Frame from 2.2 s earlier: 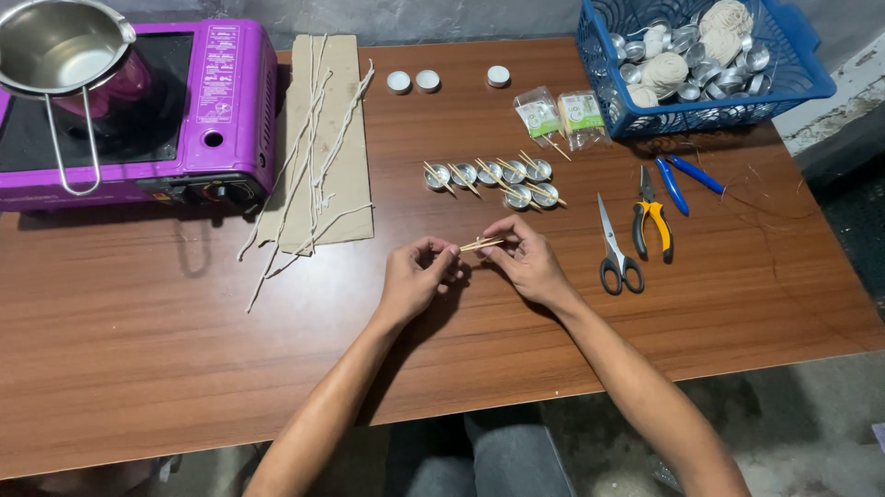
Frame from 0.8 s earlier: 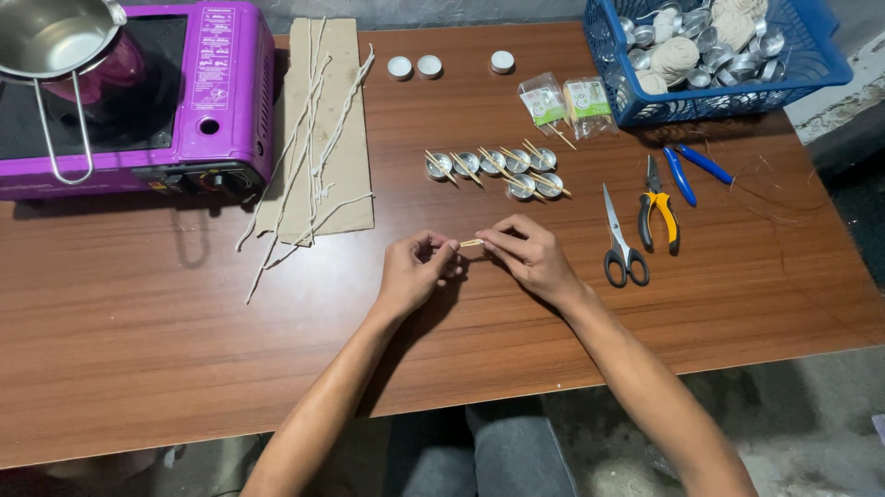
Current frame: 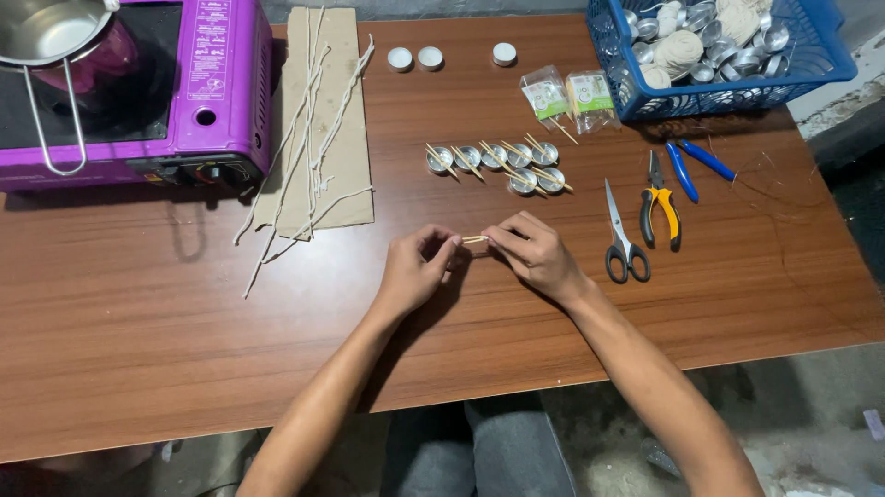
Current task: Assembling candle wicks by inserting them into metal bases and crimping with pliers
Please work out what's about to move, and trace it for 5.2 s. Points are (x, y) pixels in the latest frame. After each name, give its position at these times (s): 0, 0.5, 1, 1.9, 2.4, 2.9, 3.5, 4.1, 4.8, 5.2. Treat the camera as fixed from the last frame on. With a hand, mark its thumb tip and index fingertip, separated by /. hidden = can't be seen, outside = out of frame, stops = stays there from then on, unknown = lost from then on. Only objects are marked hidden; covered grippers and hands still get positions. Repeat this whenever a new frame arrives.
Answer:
left hand: (460, 240)/(461, 236) (469, 256)/(474, 240) (470, 258)/(470, 257) (470, 258)/(471, 258) (470, 253)/(475, 257) (470, 251)/(477, 250) (470, 251)/(473, 256) (469, 252)/(473, 257) stops

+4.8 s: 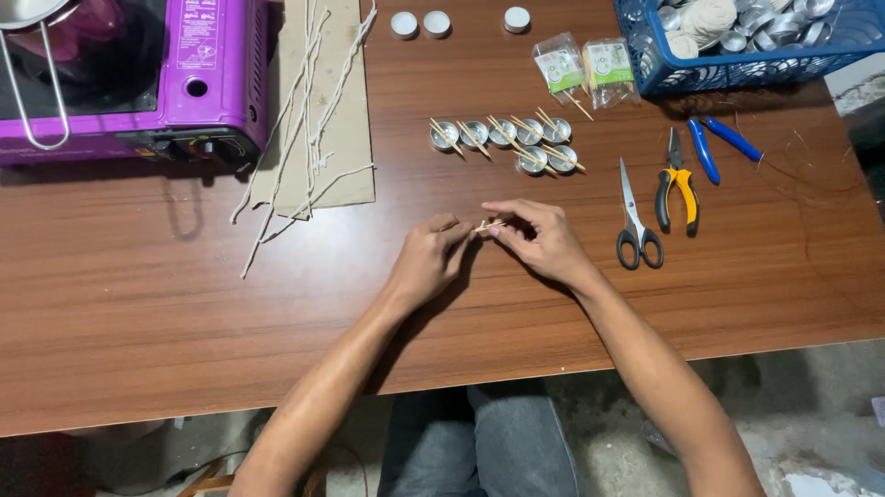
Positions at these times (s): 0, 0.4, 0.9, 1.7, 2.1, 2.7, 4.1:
pair of toothpicks with wick: (484, 226) (485, 232) (484, 231) (485, 228) (486, 226) (486, 225) (515, 222)
left hand: (472, 236)/(474, 242) (473, 242)/(474, 245) (471, 243)/(472, 238) (470, 243)/(478, 240) (473, 238)/(480, 237) (474, 236)/(480, 235) (505, 235)/(509, 234)
right hand: (491, 231)/(483, 213) (493, 231)/(483, 225) (495, 230)/(484, 224) (497, 228)/(489, 217) (671, 132)/(662, 121) (680, 111)/(677, 103) (533, 226)/(524, 216)

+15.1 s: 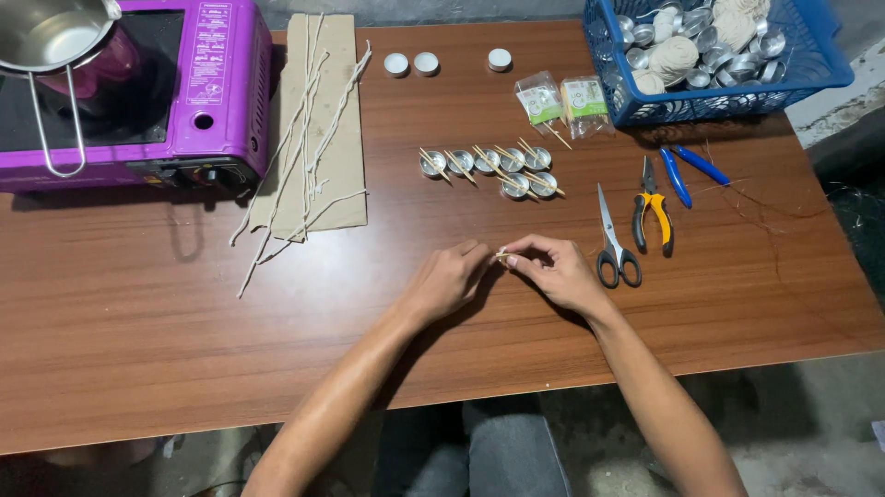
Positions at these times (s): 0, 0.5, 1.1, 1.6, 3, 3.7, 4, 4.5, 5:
pair of toothpicks with wick: (501, 257) (504, 260) (506, 273) (512, 280) (506, 259) stops
blue-handled wire cutters: (683, 166) (683, 166) (683, 166) (683, 166) (678, 167) (714, 117) (654, 227) (544, 280) (542, 277)
left hand: (490, 263)/(484, 268) (492, 267)/(484, 273) (492, 281)/(486, 283) (492, 291)/(485, 290) (496, 272)/(490, 276) stops
right hand: (511, 262)/(504, 251) (510, 264)/(504, 256) (516, 272)/(512, 270) (518, 270)/(515, 270) (669, 173)/(681, 168) (715, 127)/(721, 126) (647, 226)/(653, 224) (533, 279)/(548, 283) (529, 277)/(549, 288)

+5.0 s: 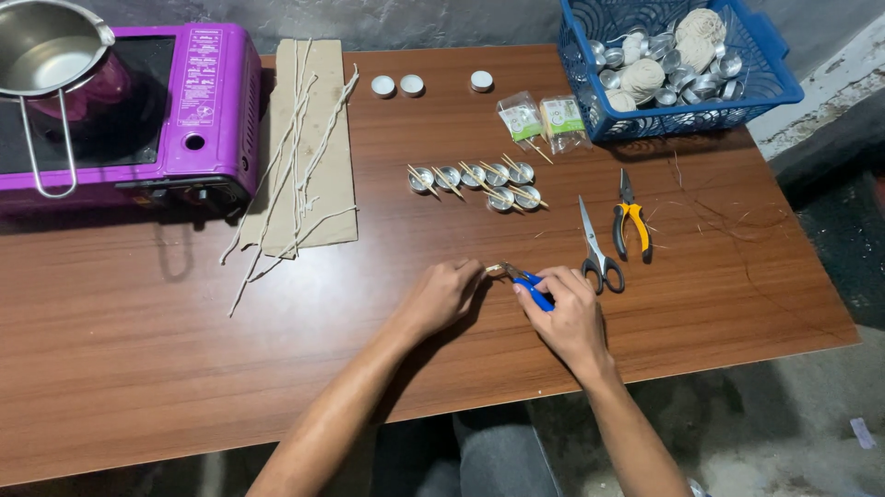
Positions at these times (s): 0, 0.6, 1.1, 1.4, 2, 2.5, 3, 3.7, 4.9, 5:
blue-handled wire cutters: (531, 286) (528, 286) (529, 284) (533, 282) (636, 232) (638, 235) (690, 186) (652, 165) (636, 163) (636, 163)
right hand: (518, 287)/(538, 297) (515, 287)/(538, 302) (515, 284)/(532, 295) (517, 280)/(535, 294) (615, 220)/(636, 257) (608, 244)/(645, 251) (665, 193)/(673, 207) (637, 166)/(653, 178) (632, 170)/(633, 173) (558, 213)/(556, 210)

